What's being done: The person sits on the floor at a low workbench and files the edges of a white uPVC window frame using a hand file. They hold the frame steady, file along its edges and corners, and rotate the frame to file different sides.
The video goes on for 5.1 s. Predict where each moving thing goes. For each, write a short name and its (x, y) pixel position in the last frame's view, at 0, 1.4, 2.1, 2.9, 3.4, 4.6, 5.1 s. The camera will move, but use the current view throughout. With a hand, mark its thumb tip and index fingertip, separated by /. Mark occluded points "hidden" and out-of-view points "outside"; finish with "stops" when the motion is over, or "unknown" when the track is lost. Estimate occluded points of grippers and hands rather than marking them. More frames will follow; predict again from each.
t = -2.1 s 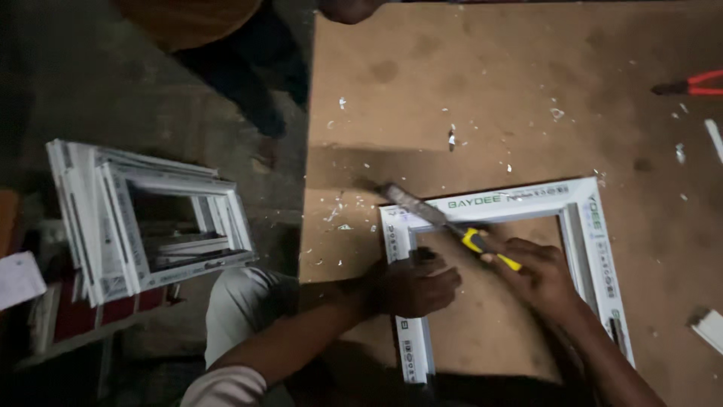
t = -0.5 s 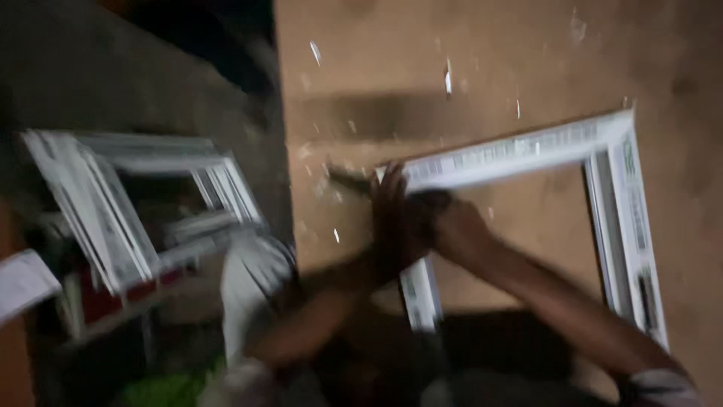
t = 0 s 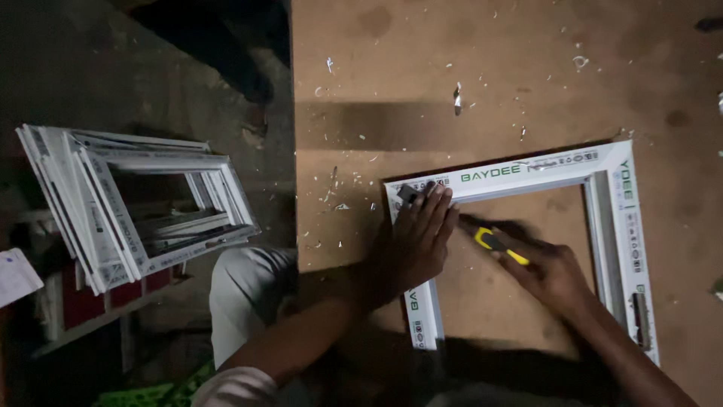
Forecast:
white uPVC window frame: (525, 283) (522, 285) (524, 296) (523, 298) (521, 308) (519, 327) (520, 328)
hand file with yellow and black handle: (469, 228) (468, 238) (451, 231) (438, 215) (621, 286) (619, 258) (612, 255)
left hand: (440, 240)/(450, 205) (443, 243)/(455, 208) (440, 249)/(445, 207) (428, 225)/(417, 187) (404, 183)/(400, 177) (371, 169)/(373, 151) (406, 205)/(412, 190)
right hand: (501, 260)/(498, 231) (497, 269)/(490, 238) (473, 258)/(467, 230) (465, 240)/(464, 216) (626, 337)/(638, 318) (625, 297)/(641, 284) (621, 296)/(637, 283)

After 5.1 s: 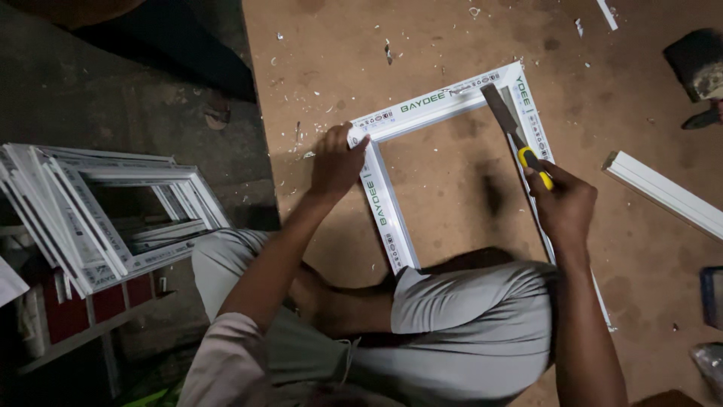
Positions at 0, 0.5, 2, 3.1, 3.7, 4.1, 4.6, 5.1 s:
white uPVC window frame: (468, 223) (468, 221) (468, 221) (466, 222) (482, 215) (469, 171) (474, 176) (518, 188)
hand file with yellow and black handle: (520, 144) (516, 146) (515, 148) (539, 138) (657, 360) (647, 396) (533, 299) (460, 309)
left hand: (362, 151)/(364, 135) (366, 155)/(359, 133) (365, 153)/(359, 134) (391, 197)/(383, 163) (378, 227)/(395, 200) (409, 240)/(407, 209) (353, 229)/(361, 197) (408, 261)/(411, 250)
right hand: (530, 171)/(541, 162) (529, 173)/(540, 166) (527, 173)/(541, 164) (547, 168)/(557, 163) (603, 367)/(594, 369) (605, 388)/(611, 391) (518, 345)/(506, 335) (433, 371)/(431, 353)

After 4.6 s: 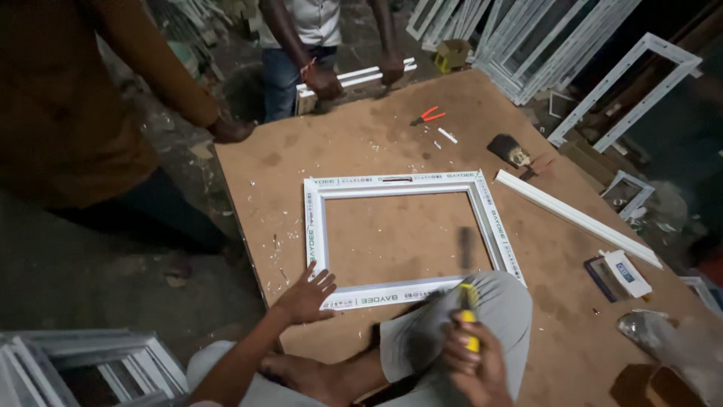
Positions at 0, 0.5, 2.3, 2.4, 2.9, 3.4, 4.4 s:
white uPVC window frame: (407, 240) (437, 240) (461, 268) (459, 265) (449, 310) (377, 296) (409, 298)
hand file with yellow and black handle: (467, 288) (424, 307) hidden (397, 351) (413, 344) (519, 261) (409, 222)
left hand: (332, 314)/(331, 286) (384, 323)/(383, 318) (421, 328)/(429, 310) (411, 309)/(420, 292) (396, 333)/(399, 328) (343, 316)/(340, 304) (373, 229)/(375, 238)
right hand: (473, 326)/(464, 322) (424, 362)/(419, 354) unknown

